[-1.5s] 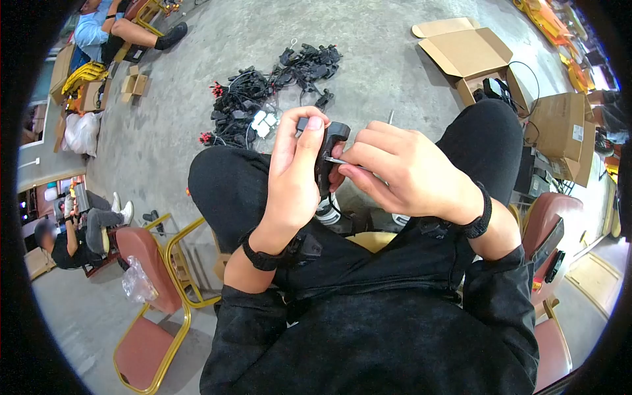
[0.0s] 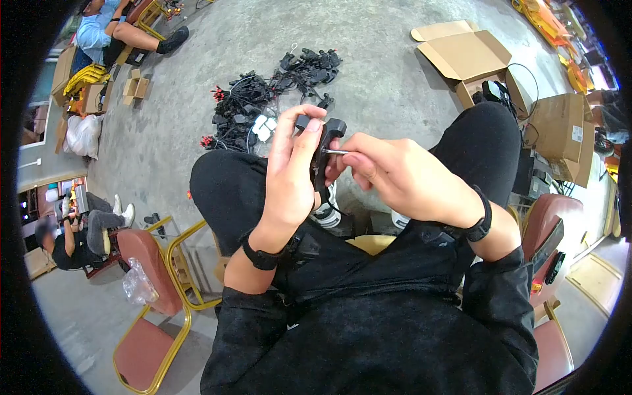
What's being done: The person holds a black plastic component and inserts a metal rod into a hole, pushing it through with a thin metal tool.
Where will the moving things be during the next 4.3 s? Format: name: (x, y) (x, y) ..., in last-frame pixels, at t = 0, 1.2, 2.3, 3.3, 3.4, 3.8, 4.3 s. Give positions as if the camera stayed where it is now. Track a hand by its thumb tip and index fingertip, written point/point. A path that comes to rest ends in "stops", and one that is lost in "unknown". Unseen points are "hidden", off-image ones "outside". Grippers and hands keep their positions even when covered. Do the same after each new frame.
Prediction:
left hand: (314, 122)/(320, 111) (300, 119)/(315, 111) (308, 119)/(318, 111) (309, 123)/(316, 113) (310, 122)/(318, 112) (306, 120)/(318, 111) (304, 119)/(317, 110)
right hand: (353, 174)/(344, 165) (352, 170)/(339, 154) (360, 164)/(341, 147) (354, 173)/(340, 156) (354, 171)/(341, 162) (353, 169)/(342, 152) (355, 167)/(345, 167)

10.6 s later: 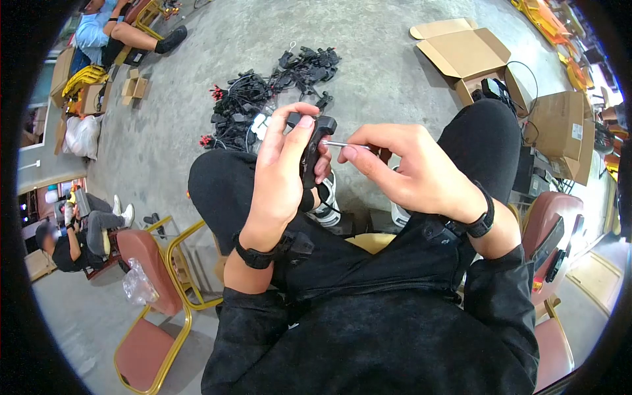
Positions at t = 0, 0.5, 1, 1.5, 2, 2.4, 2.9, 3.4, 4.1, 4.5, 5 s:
black plastic clamp component: (311, 147) (313, 148) (315, 149) (311, 147) (317, 150) (317, 148) (316, 148) (313, 147) (319, 157) (319, 159) (314, 148)
silver L-shaped hex key: (347, 145) (342, 156) (343, 154) (345, 149) (342, 156) (347, 147) (341, 154) (331, 147) (340, 165) (343, 166) (336, 153)
right hand: (354, 164)/(351, 158) (354, 165)/(348, 151) (349, 166)/(342, 154) (354, 167)/(349, 164) (354, 167)/(348, 148) (353, 167)/(351, 157) (348, 162)/(343, 149) (345, 140)/(339, 175) (347, 187)/(355, 168) (343, 187)/(354, 167) (345, 166)/(343, 173)

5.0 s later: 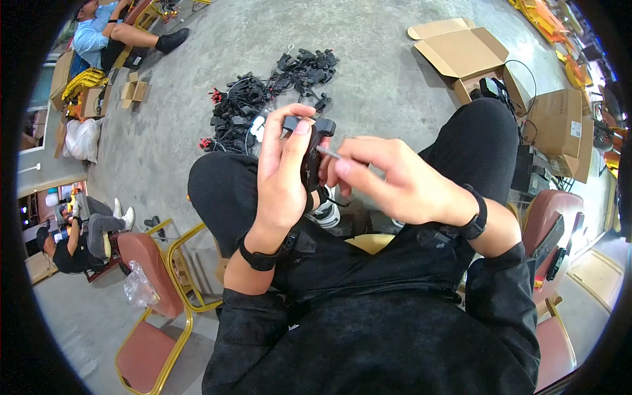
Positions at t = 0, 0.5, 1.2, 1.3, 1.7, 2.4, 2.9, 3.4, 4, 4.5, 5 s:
left hand: (300, 120)/(305, 107) (308, 123)/(317, 113) (293, 121)/(299, 107) (297, 124)/(305, 109) (305, 124)/(312, 110) (300, 122)/(306, 110) (306, 127)/(310, 112) (304, 127)/(316, 113) (304, 122)/(311, 110) (311, 125)/(318, 113) (310, 124)/(317, 114)
right hand: (341, 167)/(340, 174) (338, 184)/(340, 157) (342, 178)/(335, 179) (341, 179)/(334, 158) (341, 178)/(338, 157) (339, 175)/(331, 156) (339, 172)/(339, 172) (343, 175)/(338, 153) (340, 157)/(335, 161) (340, 166)/(340, 170) (340, 169)/(338, 157)

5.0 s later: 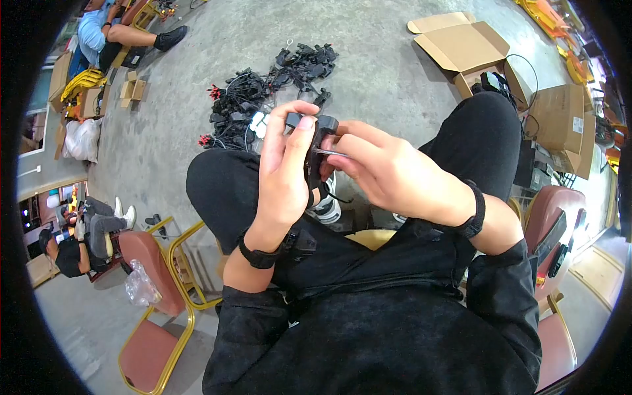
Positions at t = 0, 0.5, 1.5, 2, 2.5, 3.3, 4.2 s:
black plastic clamp component: (314, 147) (314, 145) (314, 144) (315, 148) (317, 147) (302, 141) (303, 141)
left hand: (306, 118)/(314, 108) (305, 119)/(308, 106) (305, 117)/(307, 104) (308, 121)/(322, 112) (312, 119)/(321, 112) (291, 113)/(301, 104) (293, 115)/(302, 106)
right hand: (338, 165)/(336, 152) (340, 151)/(342, 171) (337, 150)/(341, 181) (344, 170)/(346, 153) (341, 170)/(349, 151) (341, 152)/(330, 135) (344, 158)/(330, 139)

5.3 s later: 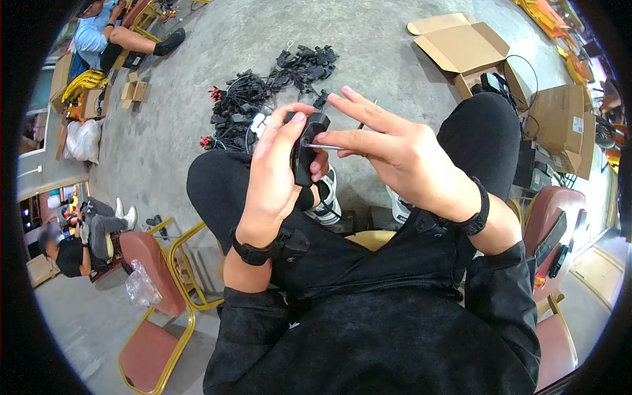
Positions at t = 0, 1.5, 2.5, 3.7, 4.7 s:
left hand: (295, 118)/(312, 109) (294, 113)/(305, 107) (295, 114)/(306, 106) (299, 115)/(311, 108) (283, 115)/(299, 106)
right hand: (368, 150)/(332, 137) (344, 160)/(329, 143) (350, 158)/(343, 155) (348, 156)/(337, 144) (341, 161)/(328, 142)

